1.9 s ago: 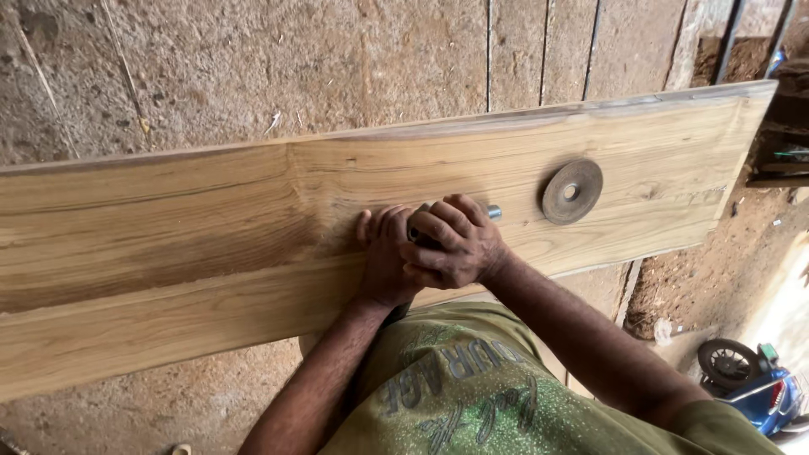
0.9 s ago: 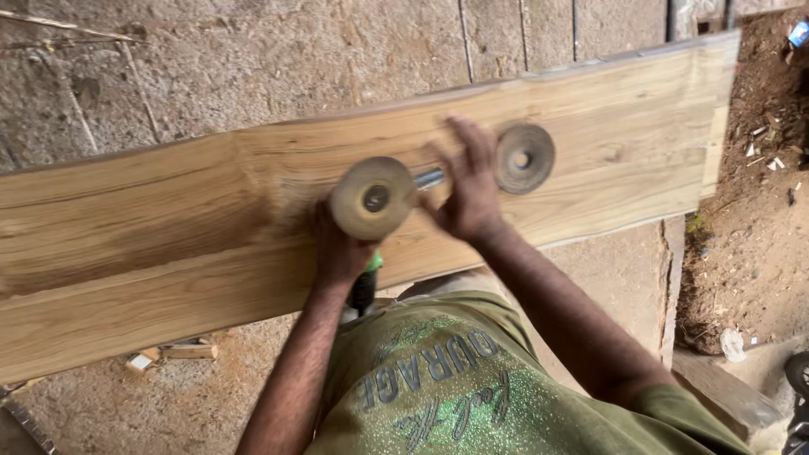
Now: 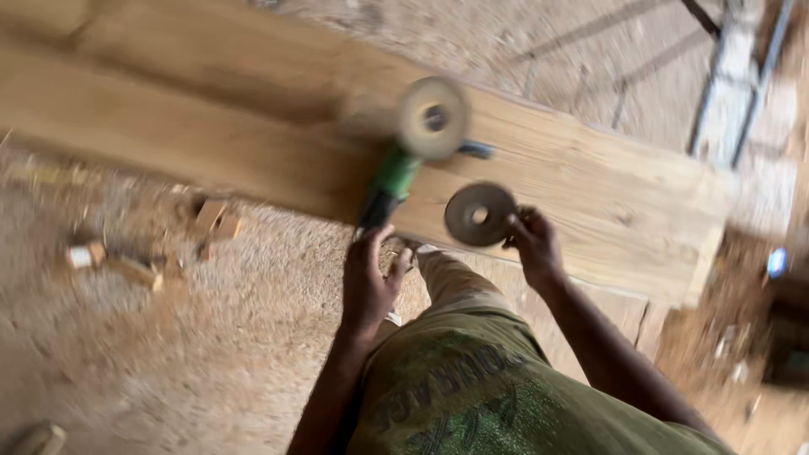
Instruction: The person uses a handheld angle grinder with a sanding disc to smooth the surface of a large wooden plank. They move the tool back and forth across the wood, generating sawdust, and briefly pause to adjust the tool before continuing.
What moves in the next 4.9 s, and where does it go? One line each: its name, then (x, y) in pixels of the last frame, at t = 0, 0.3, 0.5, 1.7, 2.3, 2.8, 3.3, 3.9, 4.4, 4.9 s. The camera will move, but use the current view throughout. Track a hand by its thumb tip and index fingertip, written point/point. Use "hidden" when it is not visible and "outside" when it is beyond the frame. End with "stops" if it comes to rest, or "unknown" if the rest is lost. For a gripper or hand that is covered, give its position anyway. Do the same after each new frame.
loose brown sanding disc: (480, 215) (385, 268) (291, 345) outside outside hidden hidden hidden hidden hidden
black power cord with plug: hidden (376, 248) (376, 248) (376, 248) (376, 248) (376, 248) (376, 248) (376, 248) (376, 248) (348, 246)
left hand: (406, 251)/(388, 226) (349, 301)/(332, 277) (251, 384)/(252, 370) outside outside (229, 452)/(235, 446) (254, 433)/(254, 438) (289, 347)/(283, 342) (279, 364)/(273, 351) (303, 393)/(299, 379)
right hand: (509, 218)/(508, 216) (407, 235)/(406, 231) (297, 306)/(303, 301) (197, 401)/(206, 382) (164, 408)/(185, 385) (299, 402)/(310, 395) (452, 405)/(461, 401) (456, 390)/(455, 374) (441, 239)/(455, 233) (352, 236)/(349, 241)

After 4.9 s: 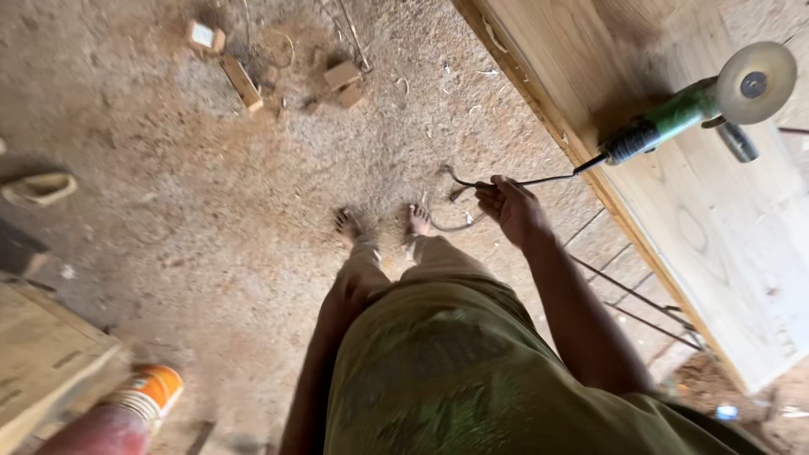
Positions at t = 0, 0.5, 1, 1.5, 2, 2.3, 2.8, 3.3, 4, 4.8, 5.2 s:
green angle grinder with sanding pad: (693, 109) (693, 109) (693, 109) (693, 109) (693, 109) (693, 109) (693, 109) (693, 109) (693, 109) (624, 193) (460, 89)
black power cord with plug: (487, 186) (416, 197) (296, 275) (290, 239) (256, 265) (245, 293) (177, 291) (322, 164) (318, 170) (353, 192) (285, 137)
left hand: (371, 287)/(357, 274) (332, 157)/(366, 164) (116, 303)/(133, 298) (176, 237)/(196, 235) (175, 286)/(186, 272) (74, 336)/(78, 333) outside (209, 192)/(218, 200) (225, 199)/(223, 187) (187, 172)/(178, 158) (182, 136)/(195, 135)
right hand: (503, 179)/(495, 182) (490, 207)/(479, 215) (492, 219)/(479, 223) (384, 213)/(401, 186) (294, 266)/(309, 276) (387, 248)/(400, 255) (423, 244)/(441, 262) (196, 170)/(202, 167) (227, 191)/(229, 189) (577, 196)/(592, 196) (455, 131)/(455, 114)

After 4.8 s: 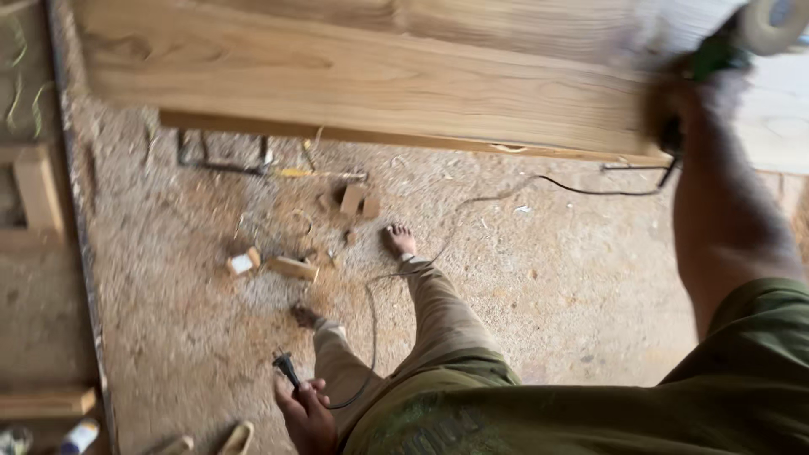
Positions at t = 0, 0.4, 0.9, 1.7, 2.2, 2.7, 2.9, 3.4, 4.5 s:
green angle grinder with sanding pad: (718, 57) (397, 203) outside outside outside (5, 424) (69, 395) (125, 377) outside
black power cord with plug: (423, 259) (325, 292) outside outside (297, 346) (231, 314) (223, 293) (256, 278) (144, 293)
left hand: (303, 386)/(283, 377) (280, 378)/(285, 362) outside/(287, 409) outside outside (168, 367)/(170, 374) (182, 360)/(185, 368) (184, 351)/(192, 355) (154, 373)/(145, 374)
right hand: (649, 93)/(666, 79) (513, 180)/(487, 150) outside/(229, 401) outside (330, 247)/(340, 252) (234, 222)/(241, 216) (202, 222)/(204, 214) (221, 217)/(224, 208) (229, 280)/(232, 265)

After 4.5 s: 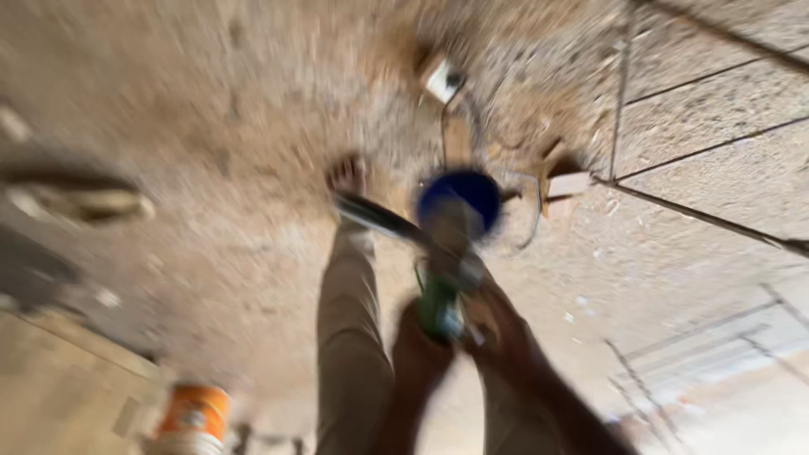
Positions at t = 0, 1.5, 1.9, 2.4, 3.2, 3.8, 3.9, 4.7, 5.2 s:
green angle grinder with sanding pad: (445, 259) outside outside outside outside outside outside outside outside
left hand: (475, 322)/(438, 291) outside/(783, 407) outside outside outside outside outside outside outside
right hand: (497, 245)/(507, 232) outside outside outside outside outside outside outside outside

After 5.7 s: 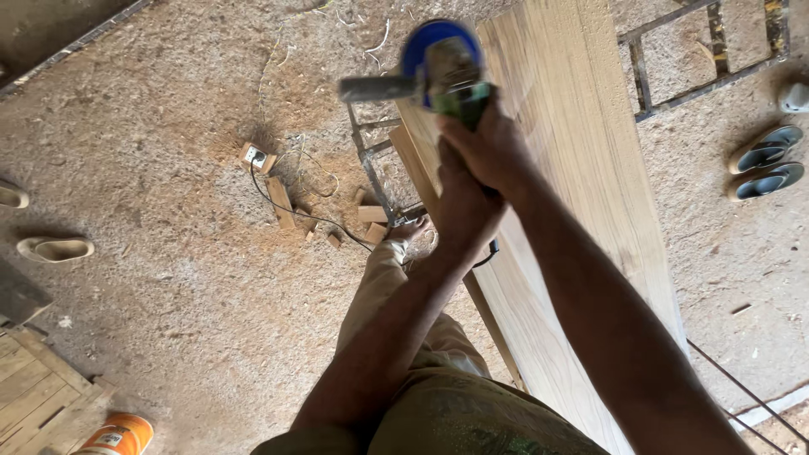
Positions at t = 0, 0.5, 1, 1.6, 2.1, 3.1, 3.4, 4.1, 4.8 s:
green angle grinder with sanding pad: (455, 91) (506, 89) (478, 102) (622, 47) (476, 105) (506, 152) (457, 101) (490, 105) (514, 156)
left hand: (506, 170)/(460, 129) (541, 178)/(485, 130) (528, 186)/(471, 140) (637, 154)/(584, 96) (523, 186)/(472, 141) (526, 237)/(480, 185) (494, 181)/(443, 135) (519, 187)/(473, 138) (529, 245)/(494, 192)
right hand: (443, 124)/(481, 93) (488, 118)/(526, 94) (460, 135)/(499, 102) (597, 74)/(639, 56) (456, 136)/(495, 109) (487, 175)/(529, 151) (438, 130)/(476, 107) (467, 133)/(504, 114) (487, 186)/(529, 165)

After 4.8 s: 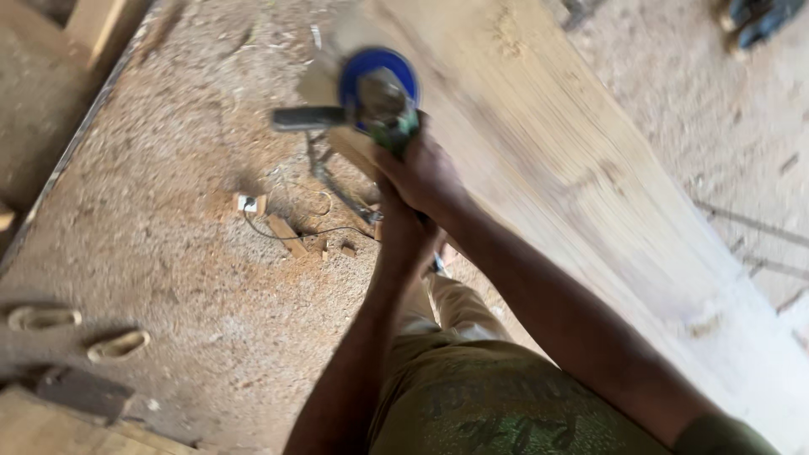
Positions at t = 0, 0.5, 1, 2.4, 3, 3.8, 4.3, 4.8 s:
green angle grinder with sanding pad: (387, 114) (515, 165) (621, 250) (443, 128) (601, 302) (504, 161) (627, 301) (638, 302)
left hand: (437, 190)/(384, 155) (535, 245)/(501, 197) (613, 320)/(596, 278) (472, 213)/(432, 159) (567, 369)/(561, 305) (521, 245)/(495, 195) (614, 369)/(603, 316) (618, 371)/(612, 313)
right hand: (373, 152)/(412, 115) (491, 190)/(525, 169) (596, 262)/(616, 258) (423, 155)/(456, 138) (579, 310)/(591, 305) (486, 187)/(512, 166) (603, 316)/(616, 315) (613, 313)/(626, 311)

